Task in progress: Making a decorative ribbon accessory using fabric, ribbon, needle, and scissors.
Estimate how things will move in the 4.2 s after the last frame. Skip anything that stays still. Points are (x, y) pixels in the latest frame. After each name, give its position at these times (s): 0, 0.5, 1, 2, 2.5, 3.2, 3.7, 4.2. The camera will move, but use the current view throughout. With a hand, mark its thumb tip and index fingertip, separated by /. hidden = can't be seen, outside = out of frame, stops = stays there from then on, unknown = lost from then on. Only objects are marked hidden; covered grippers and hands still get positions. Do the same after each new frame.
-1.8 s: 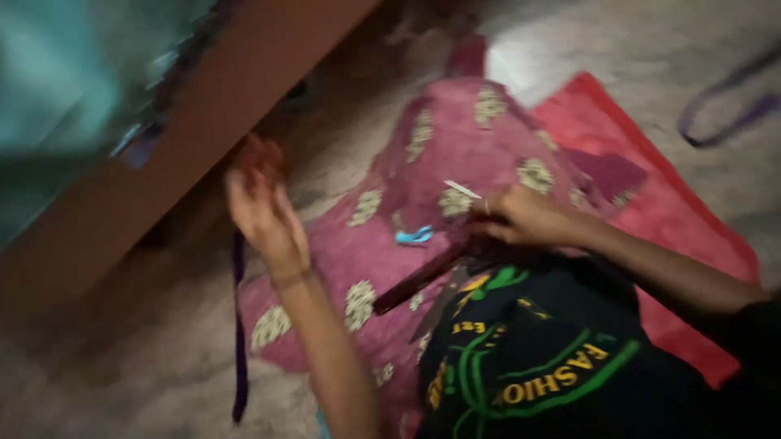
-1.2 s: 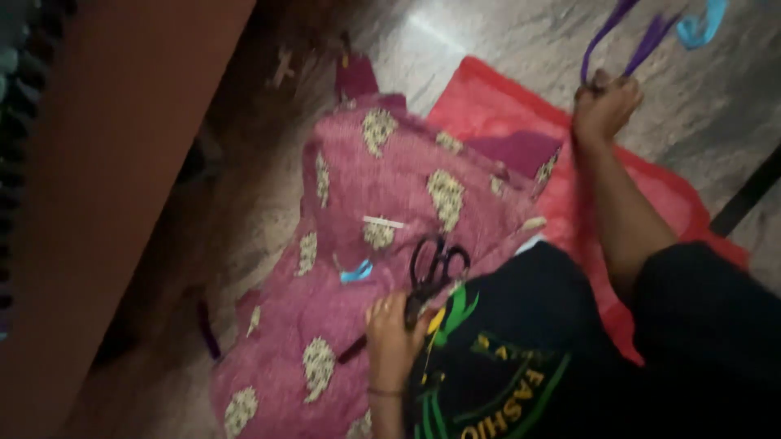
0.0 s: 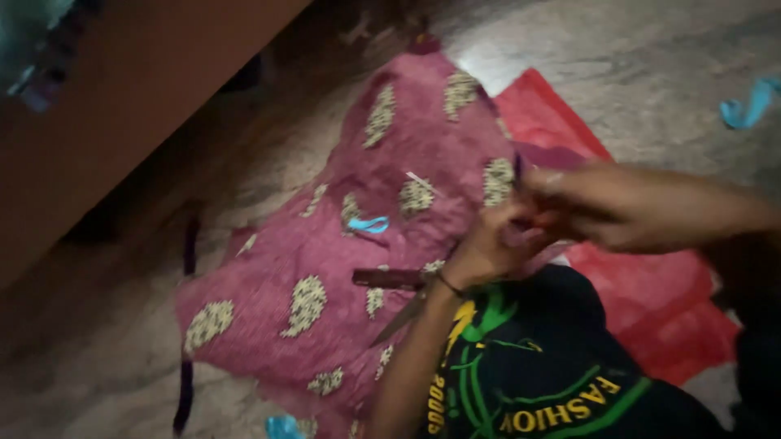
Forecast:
thin purple thread strand: (519, 177) (454, 212) (247, 307) (265, 342) (239, 339) (211, 361) (187, 368) (190, 354)
long silver needle: (421, 183) (421, 183) hidden hidden hidden hidden (321, 229) (341, 234)
left hand: (546, 240)/(540, 218) (407, 264)/(419, 265) (216, 362)/(234, 358) (373, 272)/(358, 259) (347, 263)/(347, 258) (292, 260)/(289, 251) (289, 262)/(287, 252) (304, 266)/(304, 256)
right hand: (551, 224)/(530, 216) (415, 273)/(391, 255) (378, 212)/(368, 212) (393, 255)/(388, 257) (377, 219)/(371, 210) (317, 195)/(318, 181) (302, 238)/(305, 234) (325, 240)/(324, 236)

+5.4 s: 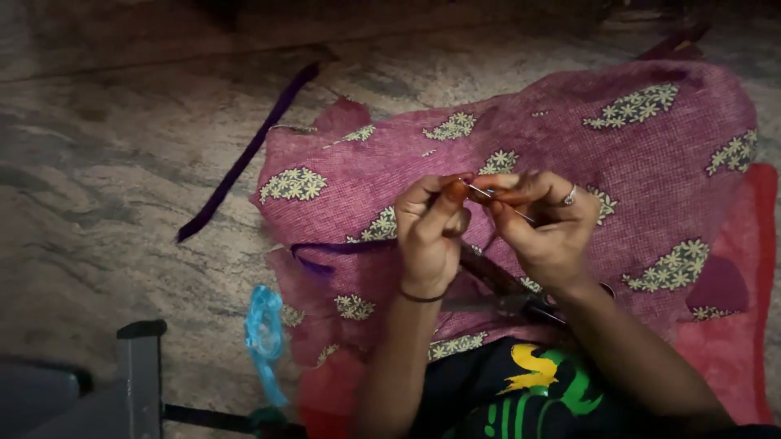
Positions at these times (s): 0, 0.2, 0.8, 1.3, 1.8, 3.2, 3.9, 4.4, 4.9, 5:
thin purple thread strand: (360, 248) (353, 247) (353, 250) (346, 252) (354, 244) (354, 244) (353, 241) (348, 247) (343, 255) (342, 254)
left hand: (454, 190)/(461, 183) (449, 179)/(458, 174) (457, 180)/(465, 177) (467, 192)/(478, 174) (484, 202)/(478, 182) (472, 145)/(471, 137) (472, 159)/(466, 146) (459, 147)/(464, 156) (445, 156)/(452, 159) (451, 158)/(455, 164)
right hand: (498, 205)/(508, 210) (490, 205)/(493, 202) (475, 178)/(474, 169) (499, 180)/(489, 180) (497, 183)/(488, 188) (486, 142)/(479, 139) (489, 144)/(481, 148) (480, 155)/(469, 145) (477, 164)/(469, 161) (474, 168)/(467, 165)

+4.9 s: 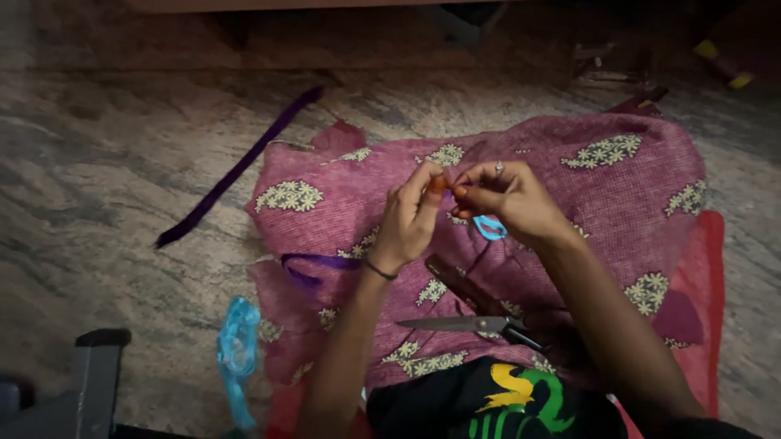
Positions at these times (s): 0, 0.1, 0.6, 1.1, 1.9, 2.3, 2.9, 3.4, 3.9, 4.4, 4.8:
thin purple thread strand: (336, 261) (334, 260) (344, 261) (344, 263) (479, 150) (438, 177) (392, 208) (396, 209) stops
long silver needle: hidden hidden hidden (453, 208) (538, 121) (459, 188) (370, 263) (384, 254) (382, 260) (374, 260) (376, 265)
left hand: (440, 175)/(444, 181) (445, 179)/(446, 187) (460, 192)/(451, 188) (444, 160)/(454, 159) (396, 215)/(392, 209) (394, 224)/(390, 207) (253, 246)/(253, 242) (283, 178)/(255, 159) (275, 169)/(274, 164) (271, 162)/(270, 160) (257, 158)/(257, 156)
right hand: (464, 189)/(457, 187) (462, 193)/(456, 190) (466, 183)/(463, 181) (468, 215)/(462, 222) (550, 132)/(543, 138) (506, 97)/(508, 73) (361, 302)/(361, 288) (376, 284)/(375, 283) (373, 292)/(375, 291) (365, 292)/(367, 291) (367, 296)/(371, 296)

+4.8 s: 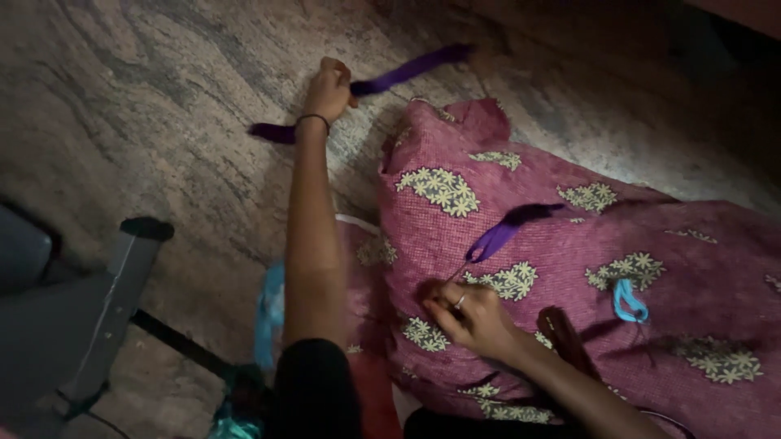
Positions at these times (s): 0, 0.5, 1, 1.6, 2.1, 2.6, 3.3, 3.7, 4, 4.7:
thin purple thread strand: (506, 227) (550, 283) outside outside stops
thick purple thread bundle: (358, 88) outside outside outside hidden hidden hidden hidden hidden outside
left hand: (346, 75)/(345, 71) outside outside (759, 343)/outside outside outside outside outside outside outside
right hand: (433, 303)/(438, 306) (551, 274)/(540, 266) (729, 240)/(747, 166) outside outside outside outside outside outside (664, 348)/(637, 334)

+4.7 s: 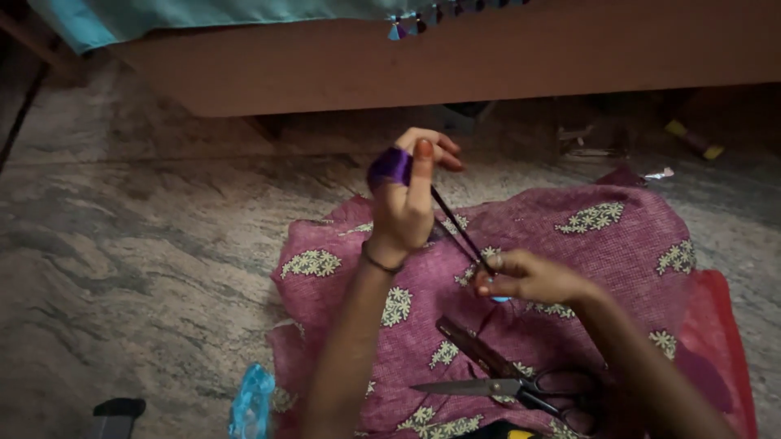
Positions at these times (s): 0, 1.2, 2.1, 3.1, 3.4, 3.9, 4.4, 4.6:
thick purple thread bundle: (390, 168) (340, 170) (372, 191) (395, 202) (396, 192) (418, 217) (440, 231) (429, 200)
left hand: (421, 142)/(451, 150) (346, 142)/(374, 134) (396, 153)/(414, 142) (419, 171)/(434, 175) (418, 156)/(436, 169) (428, 185)/(456, 195) (480, 201)/(483, 201) (467, 168)/(482, 181)
right hand: (484, 286)/(477, 289) (492, 227)/(484, 228) (477, 223)/(468, 225) (505, 222)/(500, 214) (464, 231)/(454, 226) (502, 240)/(490, 243) (492, 265)/(470, 226) (491, 241)/(474, 203)

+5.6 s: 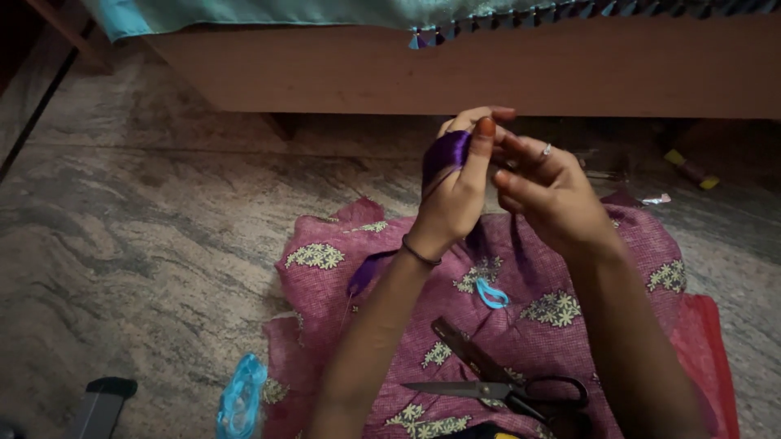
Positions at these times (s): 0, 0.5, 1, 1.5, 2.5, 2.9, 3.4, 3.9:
thick purple thread bundle: (449, 151) (452, 152) (445, 152) (439, 156) (418, 178) (381, 179) (395, 186) (407, 190)
left hand: (484, 121)/(510, 115) (490, 124)/(514, 118) (477, 120)/(498, 117) (465, 125)/(487, 127) (448, 149)/(486, 165) (389, 137)/(423, 144) (419, 147)/(445, 156) (434, 146)/(456, 160)
right hand: (505, 172)/(494, 148) (499, 184)/(503, 168) (496, 188)/(501, 184) (495, 188)/(488, 173) (510, 240)/(498, 233) (504, 250)/(492, 246) (538, 226)/(530, 216) (497, 229)/(488, 223)

